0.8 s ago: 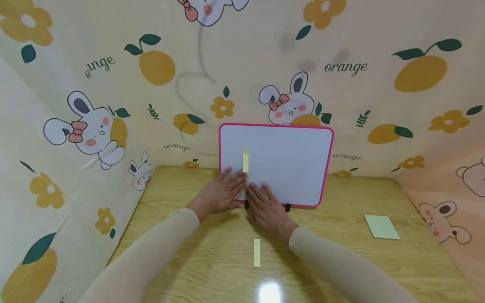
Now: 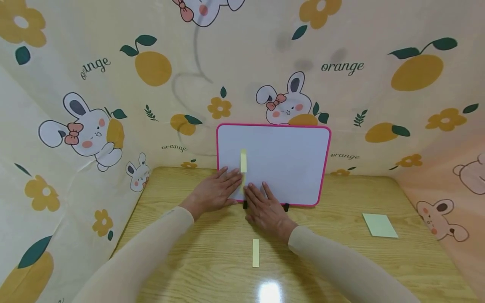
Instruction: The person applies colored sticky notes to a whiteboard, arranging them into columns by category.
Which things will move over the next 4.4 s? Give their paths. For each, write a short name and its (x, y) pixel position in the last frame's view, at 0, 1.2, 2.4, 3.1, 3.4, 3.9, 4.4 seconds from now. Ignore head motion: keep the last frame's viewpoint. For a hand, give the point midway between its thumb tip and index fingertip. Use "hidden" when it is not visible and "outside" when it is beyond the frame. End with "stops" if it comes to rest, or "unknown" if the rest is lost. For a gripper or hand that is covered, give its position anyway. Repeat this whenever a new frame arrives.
narrow yellow sticky note pad: (255, 252) (255, 252) (255, 252) (256, 252) (251, 250) (234, 245) (231, 245)
square green sticky note pad: (380, 226) (380, 226) (380, 226) (380, 226) (381, 225) (368, 225) (331, 226)
left hand: (244, 191) (238, 193) (254, 250) (265, 268) (258, 266) (244, 260) (241, 261)

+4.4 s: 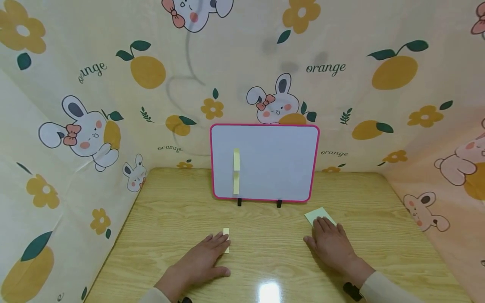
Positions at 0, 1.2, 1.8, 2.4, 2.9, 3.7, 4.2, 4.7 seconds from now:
square green sticky note pad: (321, 220) (265, 236) (265, 238) (269, 239) (264, 243) stops
left hand: (235, 255) (236, 255) (251, 250) (265, 260) (260, 257) stops
right hand: (314, 229) (268, 250) (267, 254) (275, 248) (273, 255) stops

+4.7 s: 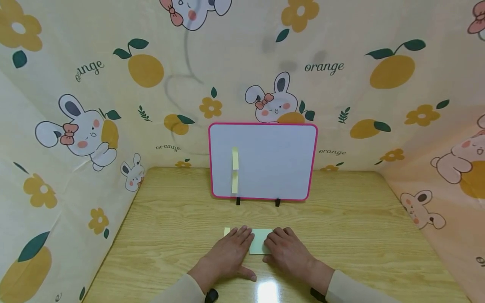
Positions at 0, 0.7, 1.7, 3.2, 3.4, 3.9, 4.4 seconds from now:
square green sticky note: hidden hidden (261, 238) (261, 235) (261, 235) (261, 230) (261, 228)
right hand: (270, 251) (272, 249) (277, 241) (273, 236) (273, 236) (273, 226) (273, 222)

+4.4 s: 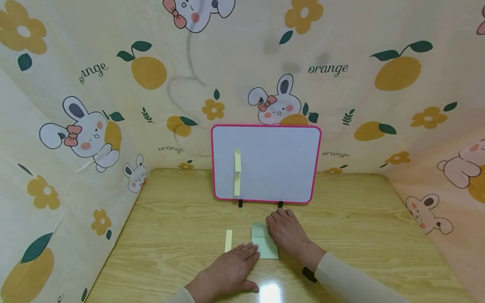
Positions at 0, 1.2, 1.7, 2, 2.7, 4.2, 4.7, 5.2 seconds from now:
square green sticky note: (263, 231) (263, 226) (264, 225) (264, 225) (271, 200) (279, 158) stops
right hand: (275, 225) (277, 221) (277, 220) (277, 219) (284, 202) (291, 163) stops

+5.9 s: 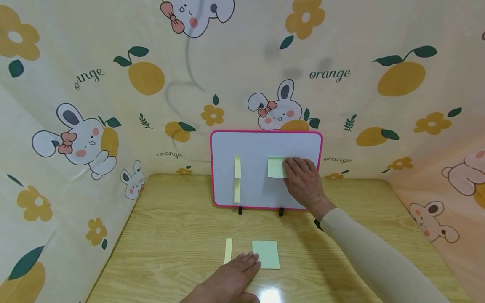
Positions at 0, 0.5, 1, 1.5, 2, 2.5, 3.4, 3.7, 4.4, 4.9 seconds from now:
left hand: (264, 281) (265, 282) (269, 251) (279, 185) (271, 174) unknown
right hand: (289, 169) (289, 172) (286, 175) (289, 178) (292, 178) (283, 173) (286, 174) (287, 173) (292, 175) (288, 175)

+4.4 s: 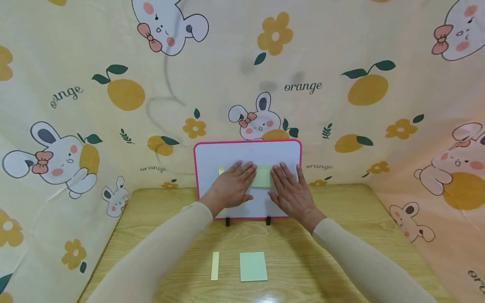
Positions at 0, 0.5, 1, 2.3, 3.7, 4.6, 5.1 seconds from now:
right hand: (275, 183) (272, 183) (277, 193) (276, 231) (259, 276) (258, 273) (260, 270)

